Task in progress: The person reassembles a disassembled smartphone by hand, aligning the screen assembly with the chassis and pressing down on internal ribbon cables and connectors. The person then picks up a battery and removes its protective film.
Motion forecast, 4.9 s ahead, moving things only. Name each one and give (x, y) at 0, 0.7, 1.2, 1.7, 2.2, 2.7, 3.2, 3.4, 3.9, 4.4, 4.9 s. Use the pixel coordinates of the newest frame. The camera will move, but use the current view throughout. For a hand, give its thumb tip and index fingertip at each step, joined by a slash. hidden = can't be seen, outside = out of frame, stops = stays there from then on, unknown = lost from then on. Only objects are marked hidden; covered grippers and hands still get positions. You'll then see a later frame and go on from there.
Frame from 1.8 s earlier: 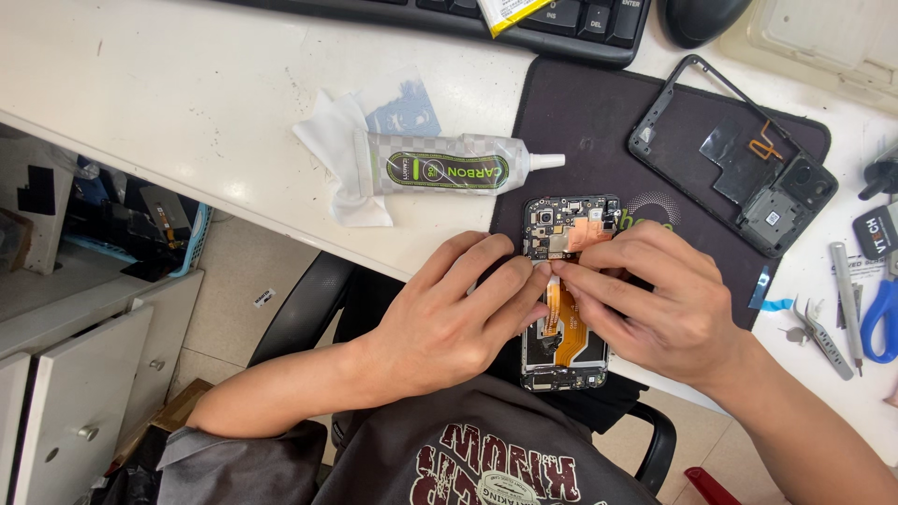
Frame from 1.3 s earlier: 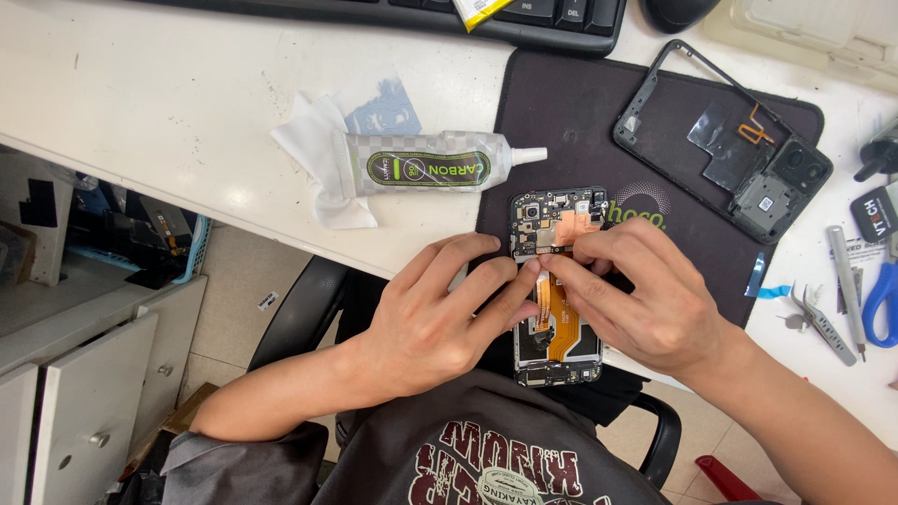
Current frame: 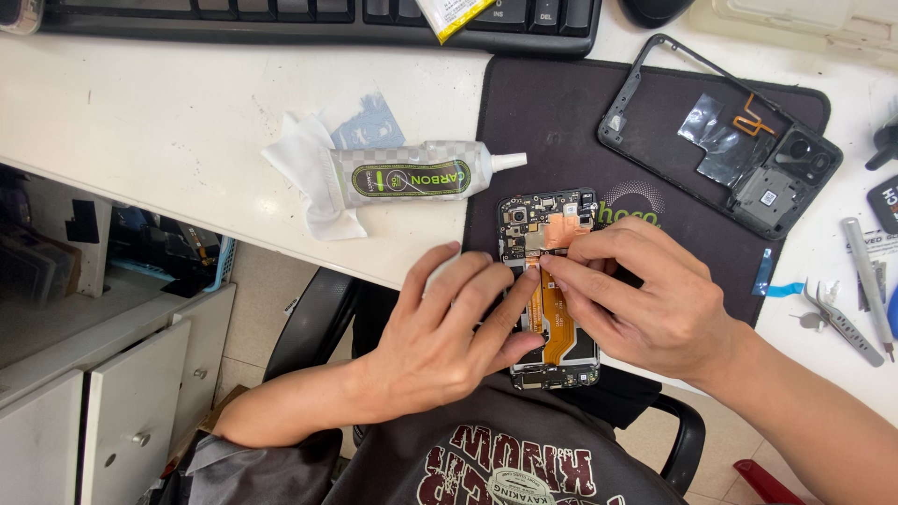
curved metal tweezers: (846, 327) (846, 327) (846, 327) (737, 308) (619, 289) (594, 290) stops
left hand: (536, 336)/(526, 271) (533, 333)/(527, 272) (529, 312)/(531, 257) (532, 329)/(527, 270) (540, 336)/(530, 269) stops
right hand: (565, 282)/(550, 261) (635, 264)/(623, 238) (849, 330)/(878, 297) (823, 332)/(828, 296) (611, 305)/(617, 265) (588, 306)/(596, 276) (582, 306)/(589, 272) (580, 305)/(587, 271) (577, 295)/(584, 268) (575, 302)/(582, 270) (579, 294)/(587, 267)

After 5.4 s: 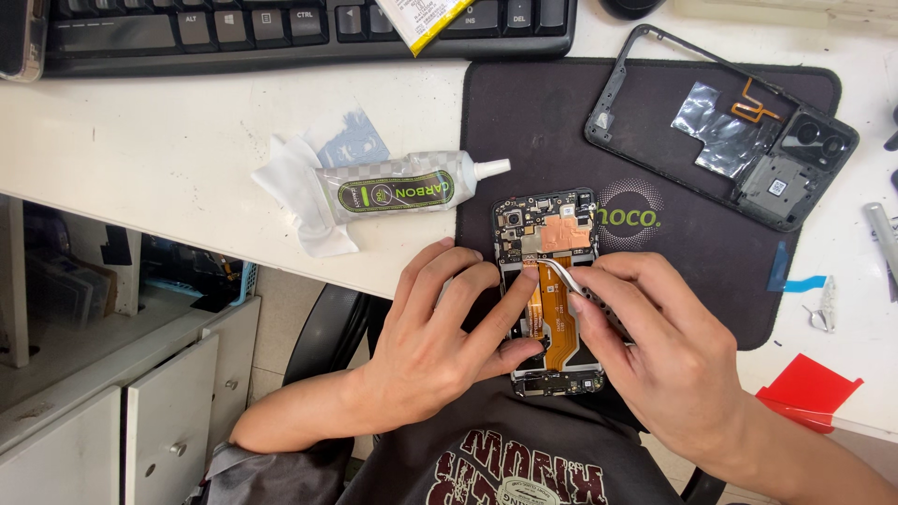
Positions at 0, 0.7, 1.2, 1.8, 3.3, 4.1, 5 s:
opened smartphone with orange ribbon cable: (549, 292) (549, 294) (550, 291) (551, 291) (560, 285) stops
curved metal tweezers: (582, 293) (587, 292) (585, 291) (603, 301) (595, 335) (557, 366) (551, 367)
left hand: (534, 348)/(530, 274) (535, 342)/(528, 268) (533, 332)/(526, 260) (525, 338)/(530, 267) (534, 260)/(529, 205) (535, 270)/(529, 182) (541, 256)/(532, 187)
right hand: (577, 300)/(579, 269) (578, 300)/(580, 270) (577, 300)/(580, 270) (594, 308)/(601, 278) (586, 337)/(589, 310) (540, 334)/(543, 298) (536, 325)/(544, 273)

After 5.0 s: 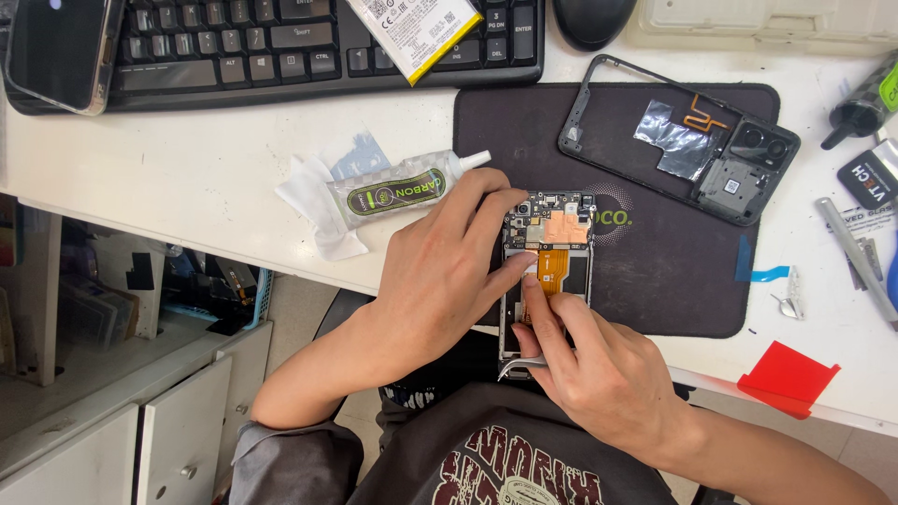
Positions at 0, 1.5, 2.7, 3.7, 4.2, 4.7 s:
curved metal tweezers: (540, 363) (540, 363) (533, 364) (538, 377) (543, 390) (535, 382)
left hand: (526, 259)/(514, 196) (526, 257)/(513, 198) (497, 294)/(523, 251) (495, 305)/(516, 247) (508, 309)/(526, 247) (513, 293)/(526, 252)
right hand: (526, 326)/(531, 276) (521, 326)/(528, 269) (522, 330)/(535, 278) (524, 331)/(533, 290) (526, 339)/(528, 300) (522, 329)/(531, 275)

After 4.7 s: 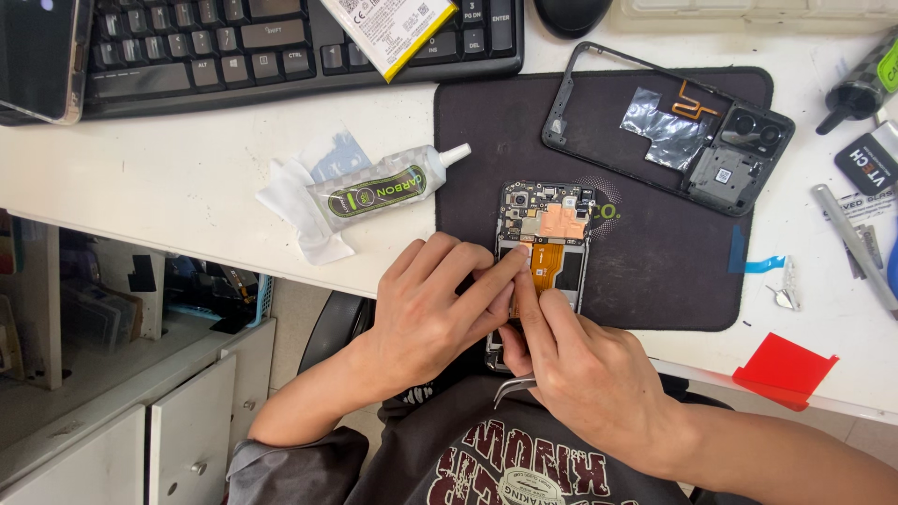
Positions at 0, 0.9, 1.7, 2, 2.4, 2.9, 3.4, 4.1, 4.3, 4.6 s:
curved metal tweezers: (530, 382) (531, 366) (622, 275) (598, 284) (590, 288) (575, 292) stops
left hand: (506, 292)/(517, 250) (504, 313)/(513, 275) (512, 303)/(509, 275) (514, 301)/(512, 270) (519, 299)/(511, 276) stops
right hand: (517, 327)/(525, 272) (507, 341)/(523, 247) (621, 291)/(602, 239) (595, 290)/(596, 257) (575, 291)/(586, 268) (566, 288)/(570, 267) stops

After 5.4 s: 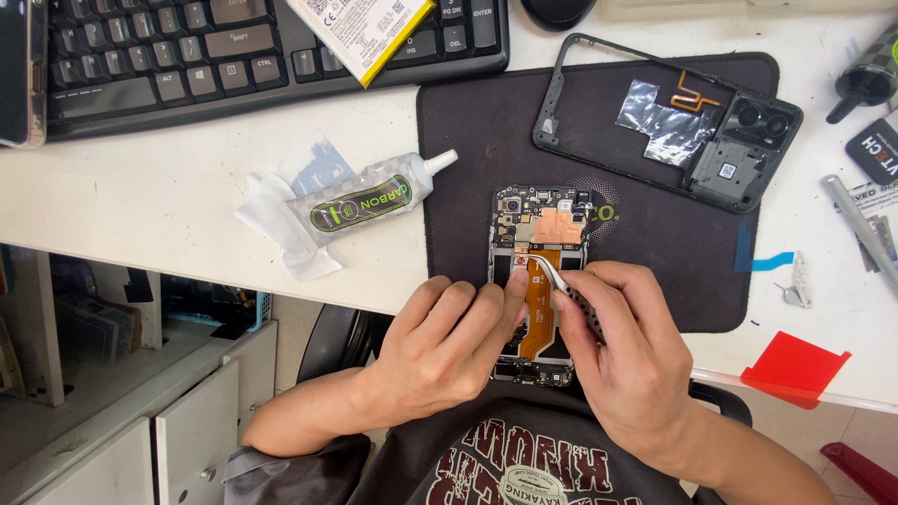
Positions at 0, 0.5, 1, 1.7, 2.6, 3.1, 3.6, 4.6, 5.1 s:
curved metal tweezers: (575, 297) (575, 300) (573, 298) (648, 295) hidden hidden hidden hidden hidden
left hand: (510, 307)/(515, 266) (511, 307)/(516, 266) (510, 307)/(517, 268) (492, 314)/(509, 271) (493, 322)/(503, 277) (494, 316)/(505, 271) (509, 310)/(500, 271) (514, 302)/(506, 267) (518, 308)/(508, 273)
right hand: (559, 298)/(570, 274) (560, 295)/(570, 274) (561, 296)/(570, 272) (628, 270)/(644, 247) (519, 268)/(535, 245) (536, 252)/(532, 229) (540, 245)/(532, 226) (536, 266)/(530, 241) (536, 270)/(532, 252)

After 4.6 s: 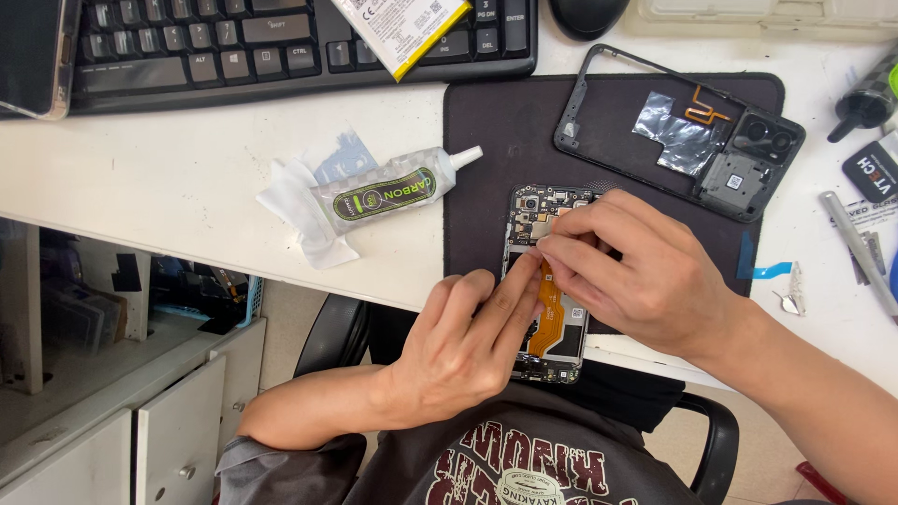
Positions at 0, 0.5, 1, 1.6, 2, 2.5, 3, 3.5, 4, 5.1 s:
left hand: (529, 300)/(524, 266) (533, 306)/(526, 272) (529, 305)/(523, 268) (531, 306)/(522, 268) (531, 304)/(522, 267) (529, 305)/(522, 271) (520, 304)/(514, 273) (509, 315)/(510, 281) (516, 308)/(508, 284) (508, 314)/(511, 277)
right hand: (551, 267)/(550, 242) (551, 271)/(551, 253) (546, 268)/(549, 250) (547, 265)/(549, 247) (543, 255)/(549, 244) (547, 269)/(543, 246) (562, 271)/(545, 243) (558, 275)/(540, 240) (559, 282)/(539, 242) (562, 291)/(538, 251)

